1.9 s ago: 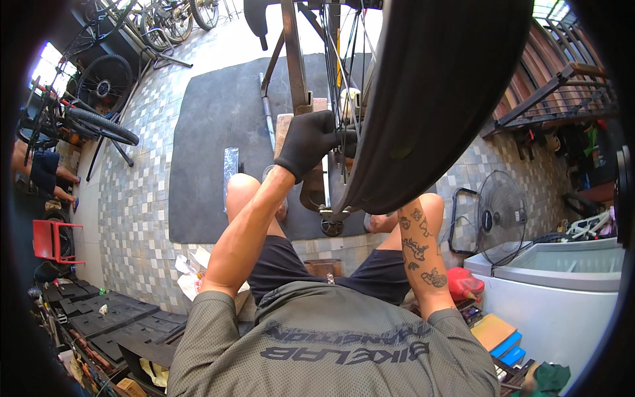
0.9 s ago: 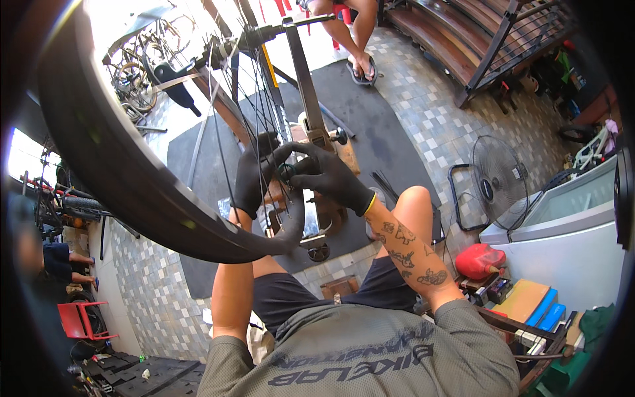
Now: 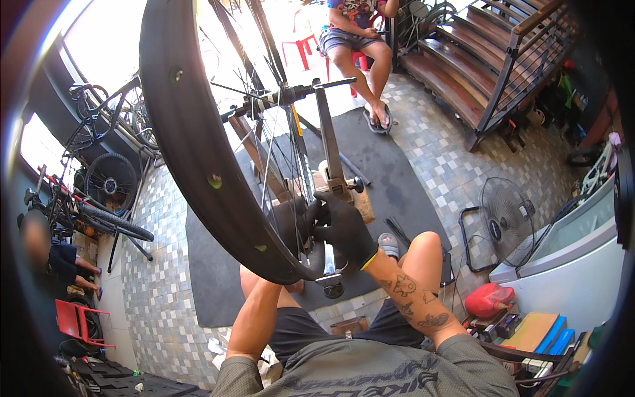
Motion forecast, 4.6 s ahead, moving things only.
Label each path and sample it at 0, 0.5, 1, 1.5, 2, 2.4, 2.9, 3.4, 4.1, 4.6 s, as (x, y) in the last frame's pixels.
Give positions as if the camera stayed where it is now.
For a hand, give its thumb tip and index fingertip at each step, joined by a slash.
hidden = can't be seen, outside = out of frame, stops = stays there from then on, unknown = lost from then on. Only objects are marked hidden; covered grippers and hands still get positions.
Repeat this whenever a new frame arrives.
black spoked bicycle wheel: (260, 103) (258, 100) (264, 95) (263, 93) (257, 100) (263, 105) (291, 102) (262, 107) (264, 96) (266, 100)
small green spoke wrench: (305, 211) (306, 213) (323, 206) (306, 227) (307, 223) (313, 221) hidden hidden (309, 221) (307, 216)
left hand: (319, 201)/(303, 219) (309, 196)/(304, 179) (310, 188)/(306, 173) (309, 186)/(305, 169) (292, 188)/(287, 187) (309, 228)/(313, 217) (318, 219)/(315, 213) (311, 224)/(318, 215) (300, 209)/(302, 215) (299, 204)/(302, 194)
right hand: (311, 224)/(317, 195) (314, 219)/(306, 204) (328, 215)/(327, 200) (316, 234)/(312, 219) (316, 230)/(307, 208) (317, 227)/(308, 208) (321, 229)/(311, 207) (316, 227)/(306, 209) (317, 225)/(314, 218) (305, 227)/(312, 221)

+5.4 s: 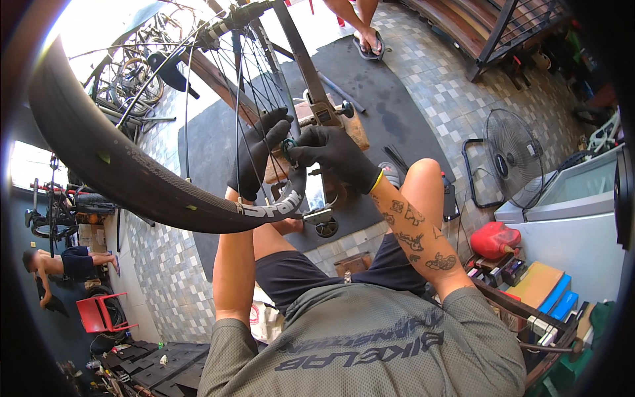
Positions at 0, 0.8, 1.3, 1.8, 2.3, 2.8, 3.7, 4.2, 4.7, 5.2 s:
small green spoke wrench: (289, 150) (291, 151) (291, 150) (293, 152) (304, 118) (284, 157) (292, 150) (290, 148) (288, 145) (286, 151)
left hand: (283, 124)/(285, 114) (287, 144)/(293, 143) (286, 144)/(294, 143) (298, 141)/(287, 149) (292, 120)/(287, 102) (290, 111)/(284, 92) (292, 149)/(283, 149) (291, 159)/(296, 146) (266, 132)/(272, 130) (283, 124)/(286, 114)
right hand: (294, 153)/(297, 151) (294, 155)/(282, 138) (293, 157)/(284, 143) (299, 158)/(287, 144) (306, 134)/(303, 129) (295, 167)/(290, 153) (299, 163)/(285, 142) (293, 155)/(276, 147) (297, 143)/(293, 138) (295, 158)/(296, 150)

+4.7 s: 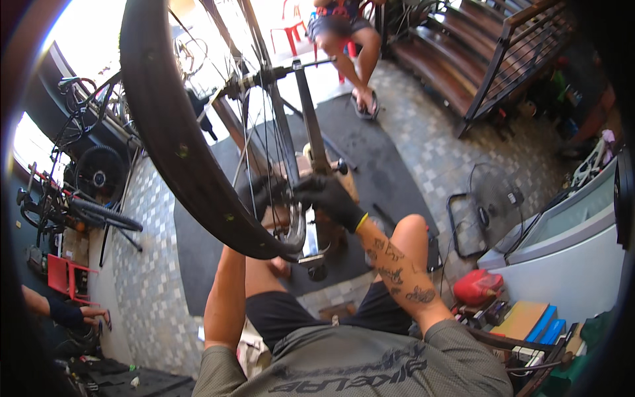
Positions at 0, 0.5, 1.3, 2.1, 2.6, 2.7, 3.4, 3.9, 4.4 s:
small green spoke wrench: (290, 196) (289, 200) (288, 202) (293, 201) (295, 191) (308, 166) (289, 204) (288, 206) (294, 208)
left hand: (272, 181)/(277, 180) (290, 176)/(291, 168) (278, 196)/(285, 196) (290, 194)/(293, 196) (291, 183)/(286, 184) (287, 179)/(285, 179) (290, 169)/(291, 170) (275, 192)/(279, 193) (298, 197)/(284, 205)
right hand: (298, 195)/(294, 190) (297, 207)/(297, 200) (294, 205)/(289, 194) (294, 208)/(284, 197) (299, 196)/(294, 189) (305, 183)/(303, 179) (298, 218)/(290, 188) (294, 210)/(286, 192) (295, 220)/(291, 186)

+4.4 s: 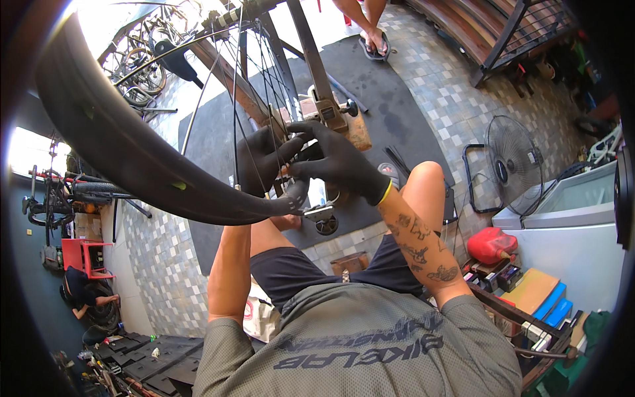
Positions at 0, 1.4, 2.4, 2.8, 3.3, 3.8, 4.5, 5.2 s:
small green spoke wrench: (296, 155) (290, 143) (299, 142) (296, 143) (294, 127) (291, 148) stops
left hand: (300, 141)/(285, 152) (289, 117)/(291, 107) (295, 137)/(297, 135) (293, 141)/(297, 140) (271, 122)/(280, 129) (272, 117)/(282, 106) (276, 144)/(285, 139) (298, 143)/(295, 145)
right hand: (297, 168)/(292, 129) (300, 150)/(293, 133) (295, 151)/(288, 146) (296, 151)/(287, 143) (303, 135)/(300, 129) (300, 159)/(300, 153) (297, 150)/(287, 135) (297, 154)/(290, 133)

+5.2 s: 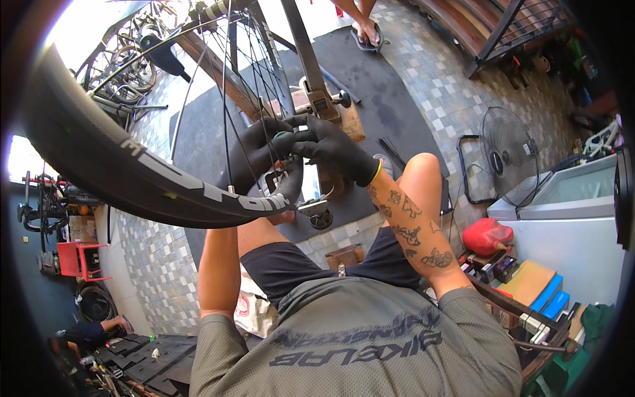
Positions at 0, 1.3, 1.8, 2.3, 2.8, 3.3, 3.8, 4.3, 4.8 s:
small green spoke wrench: (285, 140) (286, 137) (281, 141) (289, 137) (287, 138) (302, 100) (286, 140) (281, 142) (281, 146)
left hand: (290, 136)/(287, 138) (276, 111)/(277, 102) (274, 131)/(280, 131) (289, 130)/(276, 136) (284, 133)/(285, 139) (257, 112)/(278, 115) (251, 111)/(273, 93) (248, 113)/(262, 107) (279, 139)/(292, 133)
right hand: (289, 147)/(282, 126) (293, 148)/(292, 132) (287, 140)/(278, 126) (291, 146)/(276, 133) (292, 149)/(276, 136) (301, 116)/(300, 109) (293, 152)/(292, 144) (288, 147)/(283, 126) (287, 149)/(278, 126)

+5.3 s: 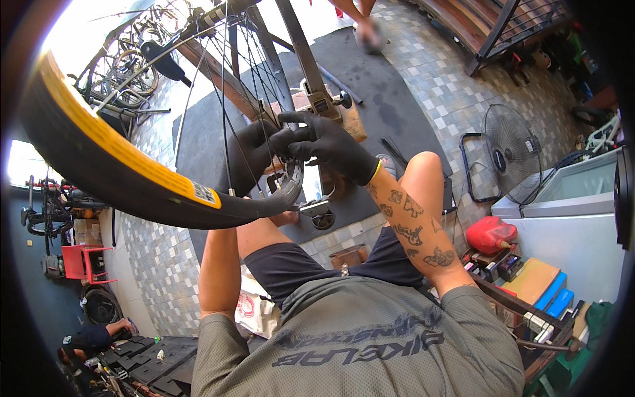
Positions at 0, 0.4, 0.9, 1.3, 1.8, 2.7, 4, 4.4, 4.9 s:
small green spoke wrench: (284, 146) (283, 144) (284, 144) (289, 146) (282, 141) (282, 149) (288, 111) (285, 136) (282, 144)
left hand: (290, 134)/(280, 137) (287, 145)/(290, 136) (284, 127)/(279, 131) (276, 126)/(275, 111) (279, 116)/(275, 104) (292, 135)/(286, 139) (259, 115)/(271, 117) (247, 111)/(272, 97) (250, 125)/(261, 117)
right hand: (290, 152)/(282, 123) (294, 151)/(282, 120) (294, 145)/(289, 133) (296, 149)/(297, 140) (291, 149)/(285, 135) (296, 155)/(276, 133) (294, 124)/(294, 115) (294, 144)/(293, 138) (288, 146)/(281, 130)

